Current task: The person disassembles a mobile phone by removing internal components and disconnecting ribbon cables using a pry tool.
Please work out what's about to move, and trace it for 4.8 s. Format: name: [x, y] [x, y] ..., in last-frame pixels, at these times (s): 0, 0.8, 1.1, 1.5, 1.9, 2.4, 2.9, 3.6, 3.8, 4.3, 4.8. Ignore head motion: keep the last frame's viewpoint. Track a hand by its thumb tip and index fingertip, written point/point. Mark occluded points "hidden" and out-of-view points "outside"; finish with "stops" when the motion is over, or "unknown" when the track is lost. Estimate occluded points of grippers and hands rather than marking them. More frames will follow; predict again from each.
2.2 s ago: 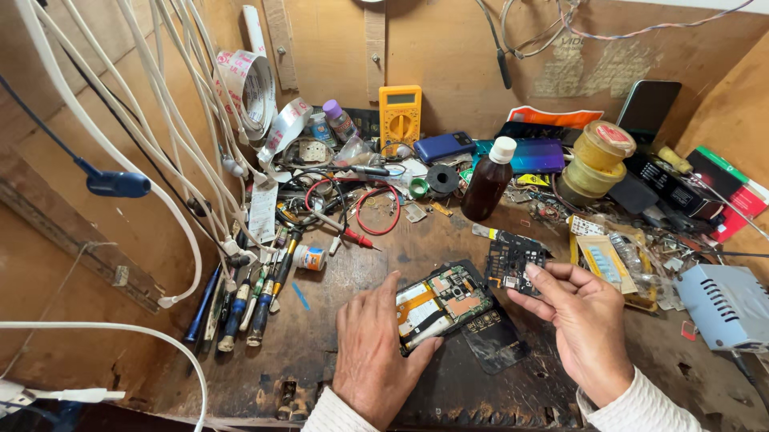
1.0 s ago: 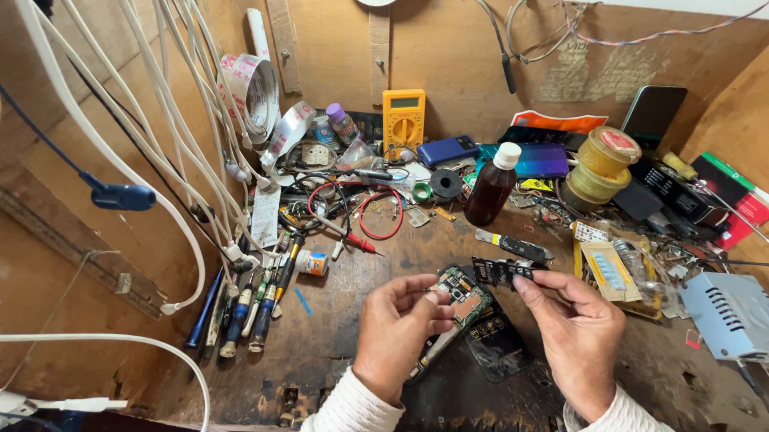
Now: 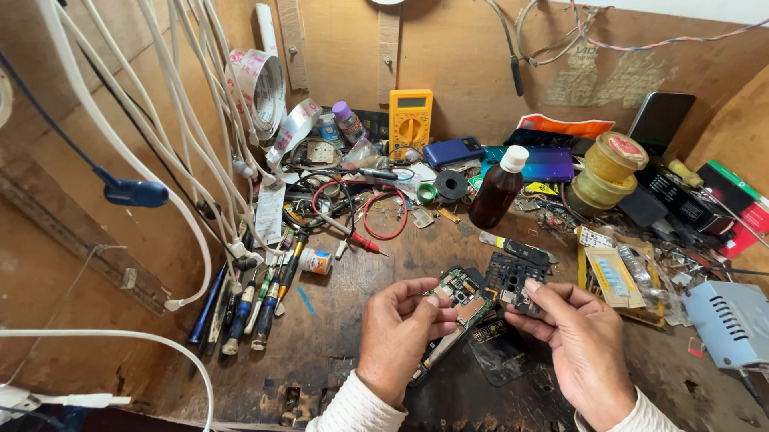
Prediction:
black plastic motherboard cover with foil flap: [513, 284] [488, 331] [485, 337] [455, 332] [432, 346] [430, 347] [465, 286] [471, 288] stops
left hand: [428, 299]/[434, 285] [445, 299]/[455, 308] [451, 314]/[454, 303] [415, 313]/[415, 291] [408, 330]/[409, 303] [407, 328]/[408, 304] [433, 277]/[431, 255] [437, 277]/[437, 260] [440, 275]/[439, 257] [455, 283]/[463, 256] [455, 293]/[460, 249]
right hand: [539, 287]/[536, 294] [506, 350]/[516, 344] [502, 366]/[503, 357] [506, 381]/[514, 338] [476, 315]/[474, 281] [471, 320]/[467, 274] [501, 282]/[491, 272] [519, 286]/[500, 288] [508, 299]/[501, 293] [504, 315]/[507, 301] [501, 330]/[496, 312]

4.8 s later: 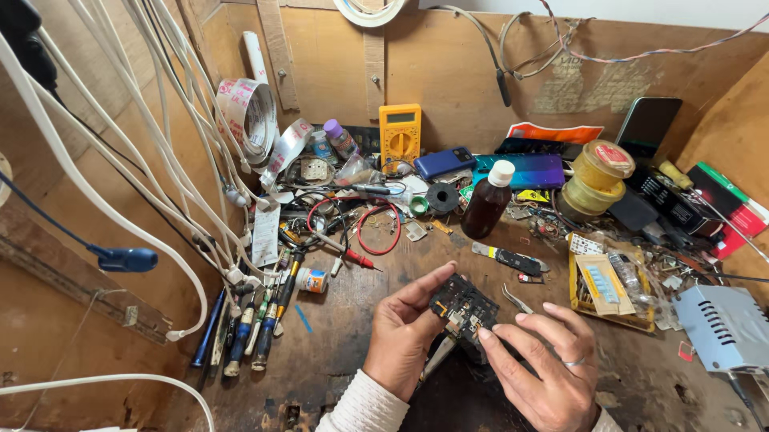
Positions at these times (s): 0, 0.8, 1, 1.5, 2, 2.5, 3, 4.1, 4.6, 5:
black plastic motherboard cover with foil flap: [464, 311] [461, 309] [460, 309] [459, 310] [452, 341] [453, 342] [451, 333] [453, 325] stops
left hand: [447, 313]/[451, 267] [443, 314]/[436, 262] [443, 315]/[438, 262] [443, 314]/[437, 261] [415, 344]/[430, 296] [425, 340]/[434, 303] [427, 337]/[441, 295] [428, 334]/[434, 277] stops
right hand: [492, 350]/[485, 334] [492, 355]/[479, 335] [490, 355]/[477, 334] [491, 357]/[476, 336] [473, 369]/[477, 362] [478, 363]/[482, 354] [473, 365]/[474, 352] [477, 367]/[475, 351] [476, 367]/[473, 353] [482, 374]/[472, 354]

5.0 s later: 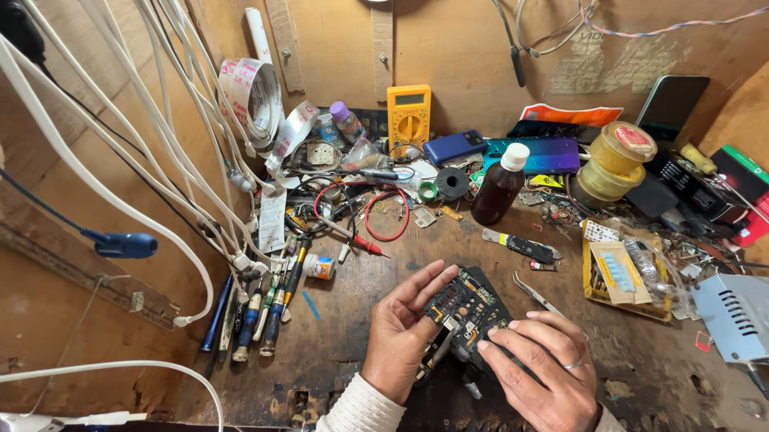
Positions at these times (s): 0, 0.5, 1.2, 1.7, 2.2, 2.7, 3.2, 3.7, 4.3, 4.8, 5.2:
black plastic motherboard cover with foil flap: [460, 312] [461, 313] [462, 318] [465, 320] [470, 318] [483, 303] [478, 298] [472, 284] [469, 283] [469, 285] [470, 279]
left hand: [441, 318]/[443, 263] [441, 316]/[443, 264] [436, 319]/[443, 270] [439, 321]/[448, 276] [440, 320]/[449, 276] [456, 301]/[456, 285] [450, 294]/[451, 282] [441, 281]/[443, 269] [437, 285]/[440, 270] [441, 292]/[436, 267] [449, 301]/[442, 270]
right hand: [492, 362]/[483, 342] [492, 360]/[481, 341] [486, 354]/[487, 342] [491, 350]/[495, 339] [496, 342]/[503, 332] [517, 314]/[516, 302] [515, 311]/[510, 296] [564, 294]/[515, 298] [507, 330]/[513, 293] [508, 318]/[527, 282] [506, 286]/[540, 249]

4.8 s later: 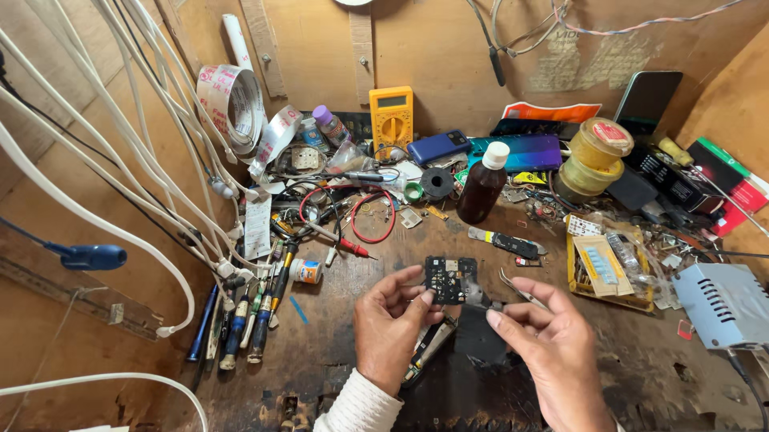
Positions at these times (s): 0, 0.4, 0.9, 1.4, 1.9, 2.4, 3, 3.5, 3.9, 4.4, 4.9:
black plastic motherboard cover with foil flap: [454, 286] [454, 280] [462, 283] [460, 283] [484, 276] [485, 269] [479, 297] [476, 298] [479, 299] [469, 301] [472, 335]
left hand: [427, 294]/[422, 269] [435, 303]/[428, 272] [441, 305]/[438, 275] [435, 301]/[432, 271] [473, 336]/[419, 264] [468, 321]/[456, 285] [438, 285]/[442, 294] [436, 298]/[424, 276] [462, 333]/[445, 301] [438, 287]/[420, 253] [435, 268]/[422, 232]
right hand: [494, 318]/[511, 281] [489, 286]/[520, 249] [537, 267]/[525, 256] [512, 291]/[503, 274] [513, 280]/[507, 276] [518, 283]/[509, 278] [508, 297]/[497, 293] [508, 301]/[499, 295] [515, 295]/[504, 289] [504, 308]/[494, 300] [499, 321]/[484, 322]

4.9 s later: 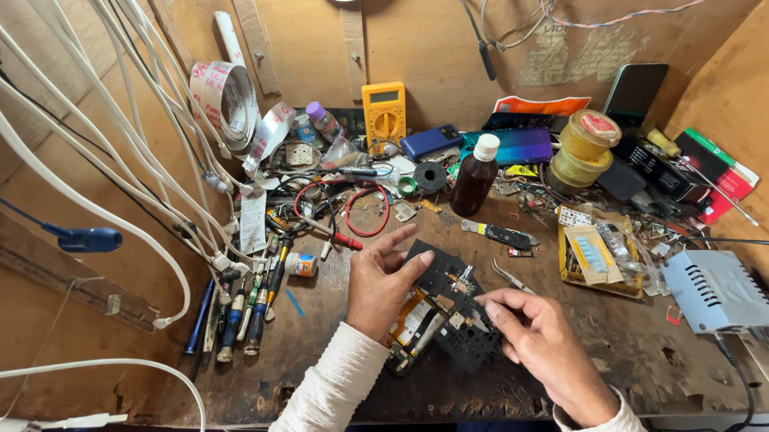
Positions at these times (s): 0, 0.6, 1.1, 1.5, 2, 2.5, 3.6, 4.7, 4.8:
black plastic motherboard cover with foil flap: [466, 324] [478, 328] [485, 288] [483, 282] [437, 220] [425, 247] [379, 241] [468, 261] [469, 262]
left hand: [429, 259]/[417, 225] [422, 262]/[423, 252] [476, 332]/[468, 252] [451, 304]/[455, 284] [407, 244]/[399, 230] [395, 253]/[400, 247] [356, 253]/[363, 247] [447, 267]/[451, 264] [448, 268]/[451, 266]
right hand: [492, 310]/[478, 312] [493, 300]/[477, 303] [509, 249]/[486, 242] [504, 251]/[485, 242] [534, 237]/[507, 243] [515, 244]/[483, 253] [502, 271]/[488, 267] [505, 274]/[494, 270] [506, 273]/[494, 268]

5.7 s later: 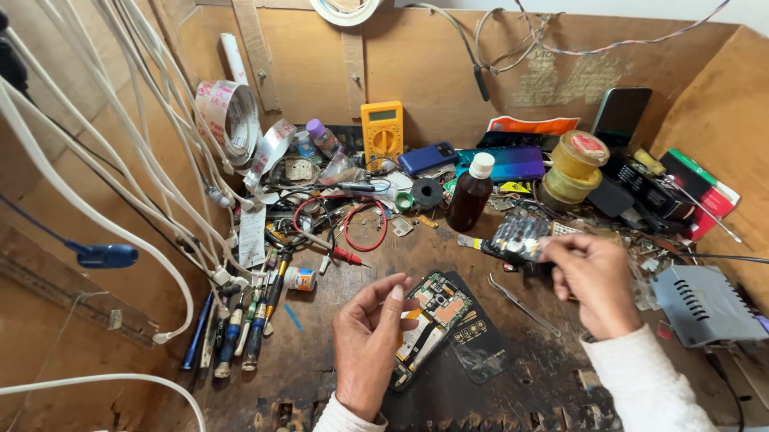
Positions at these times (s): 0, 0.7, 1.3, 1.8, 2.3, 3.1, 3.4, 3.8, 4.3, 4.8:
black plastic motherboard cover with foil flap: [520, 240] [507, 250] stops
opened phone with exposed circuits: [425, 324] [422, 318] [433, 306] [440, 309] [441, 310] [446, 313] [446, 315] [447, 313] [448, 303] [447, 299]
left hand: [398, 290]/[405, 277] [430, 339]/[392, 284] [458, 334]/[402, 282] [473, 355]/[413, 295] [472, 363]/[410, 294] [473, 369]/[415, 294] [476, 368]/[422, 302] [459, 367]/[412, 290] [456, 362]/[409, 286] [449, 365]/[406, 285]
right hand: [547, 245]/[543, 248] [533, 260]/[532, 258] [471, 349]/[483, 317] [493, 336]/[493, 320] [481, 292]/[479, 289] [476, 309]/[473, 302] [477, 315]/[474, 306] [480, 312]/[476, 303] stops

